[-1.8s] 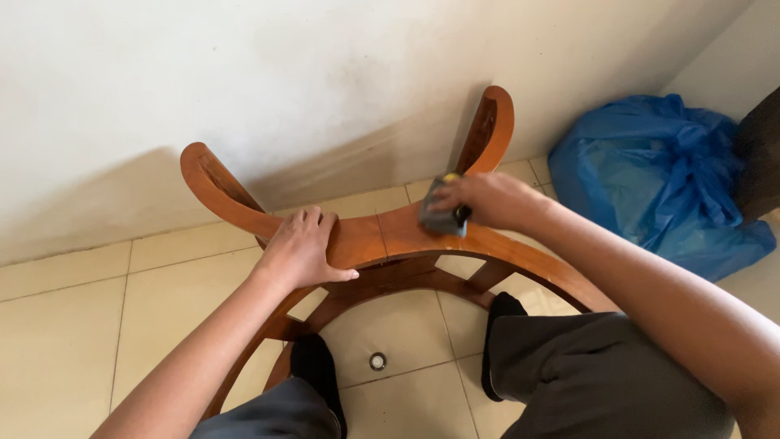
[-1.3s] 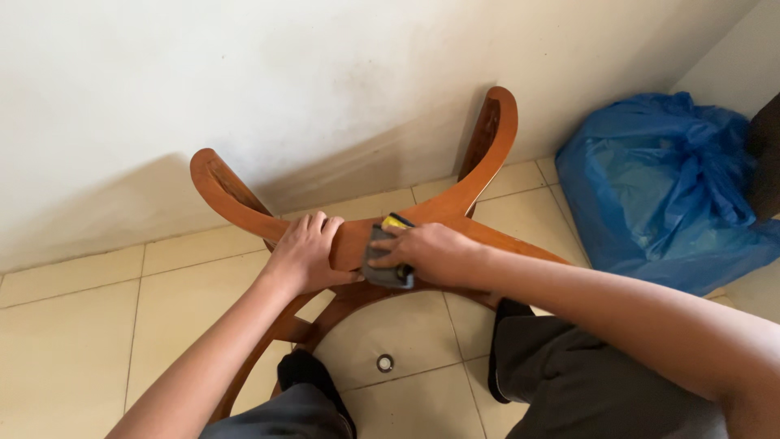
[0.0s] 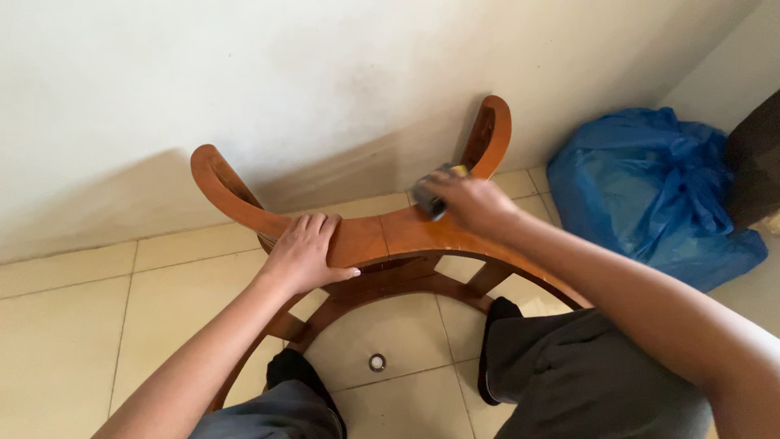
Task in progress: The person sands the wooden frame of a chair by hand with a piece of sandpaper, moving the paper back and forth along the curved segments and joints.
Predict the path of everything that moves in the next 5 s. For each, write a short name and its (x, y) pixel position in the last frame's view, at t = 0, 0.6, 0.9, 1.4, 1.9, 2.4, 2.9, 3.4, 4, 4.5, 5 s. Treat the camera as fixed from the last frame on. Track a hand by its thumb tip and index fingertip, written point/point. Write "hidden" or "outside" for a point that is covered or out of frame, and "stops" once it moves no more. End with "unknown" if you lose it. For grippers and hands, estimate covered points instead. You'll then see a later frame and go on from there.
grey and yellow sanding pad: (438, 191) (432, 200) (398, 215) (461, 209) (384, 243) (419, 199) (413, 230) (381, 231) (447, 200) (405, 234) (408, 215)
right hand: (451, 205)/(423, 180) (450, 220)/(416, 200) (419, 226)/(380, 202) (472, 217)/(449, 205) (409, 253)/(370, 246) (431, 211)/(404, 194) (437, 239)/(398, 241) (407, 243)/(364, 225) (463, 207)/(431, 196) (427, 250)/(388, 237) (424, 235)/(391, 206)

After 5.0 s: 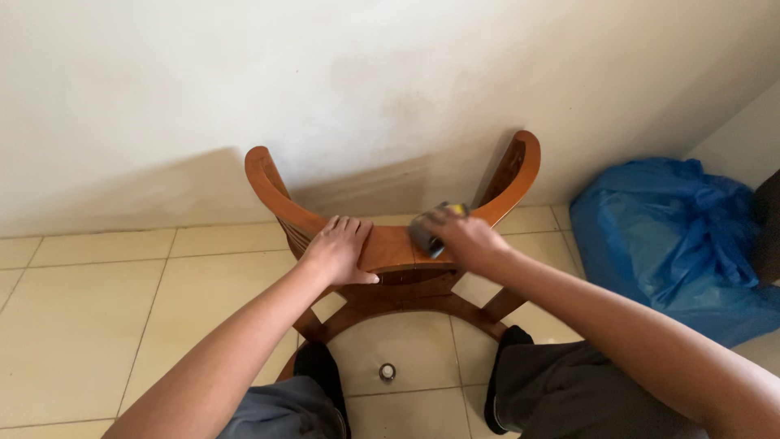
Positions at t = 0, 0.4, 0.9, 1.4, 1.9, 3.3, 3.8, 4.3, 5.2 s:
grey and yellow sanding pad: (436, 229) (446, 243) (414, 256) (481, 221) (438, 257) (410, 254) (453, 223) (440, 241) (447, 236)
left hand: (375, 284)/(365, 221) (379, 285)/(369, 221) (377, 284)/(368, 220) (377, 282)/(367, 220) (378, 285)/(368, 221) (378, 285)/(367, 221) (378, 284)/(367, 222) (378, 284)/(370, 216) (356, 284)/(371, 219)
right hand: (449, 250)/(421, 219) (463, 263)/(430, 240) (446, 268)/(399, 252) (496, 228)/(470, 212) (462, 271)/(428, 266) (438, 264)/(392, 250) (474, 232)/(446, 214) (460, 255)/(424, 250) (472, 244)/(433, 243)

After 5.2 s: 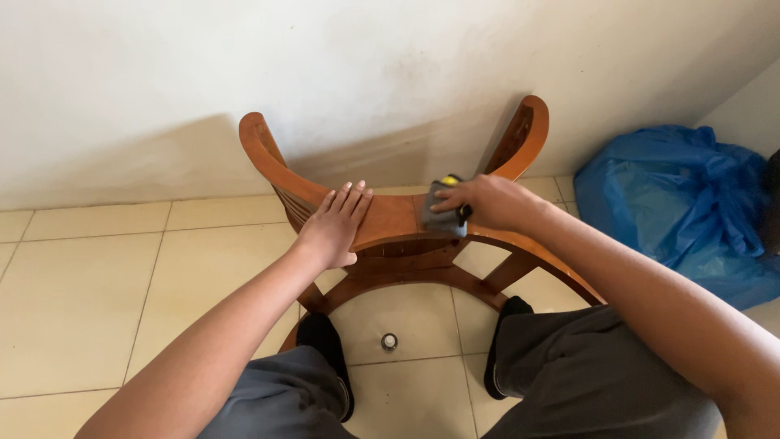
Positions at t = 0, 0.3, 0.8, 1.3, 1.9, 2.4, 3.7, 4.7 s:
grey and yellow sanding pad: (445, 207) (452, 188) (435, 226) (467, 186) (473, 216) (407, 213) (411, 213) (388, 236)
left hand: (352, 257)/(367, 190) (348, 256)/(366, 191) (350, 258)/(365, 191) (350, 257)/(366, 190) (351, 256)/(366, 191) (351, 257)/(366, 191) (400, 239)/(410, 203) (355, 239)/(383, 232)
right hand: (470, 214)/(431, 214) (468, 197)/(443, 174) (463, 245)/(426, 237) (488, 194)/(459, 175) (486, 224)/(459, 224) (435, 228)/(392, 215) (443, 227)/(427, 205) (457, 215)/(446, 190)

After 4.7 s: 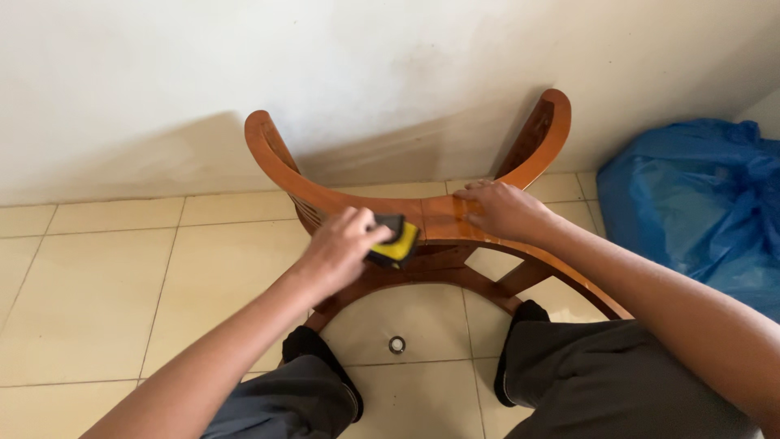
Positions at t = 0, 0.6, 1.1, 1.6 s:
grey and yellow sanding pad: (392, 240) (395, 230) (334, 191) (422, 228)
left hand: (358, 242)/(387, 236) (362, 236)/(386, 224) (318, 210)/(328, 186) (388, 232)/(418, 227)
right hand: (468, 217)/(457, 190) (470, 219)/(458, 193) (483, 219)/(468, 194) (495, 253)/(471, 182)

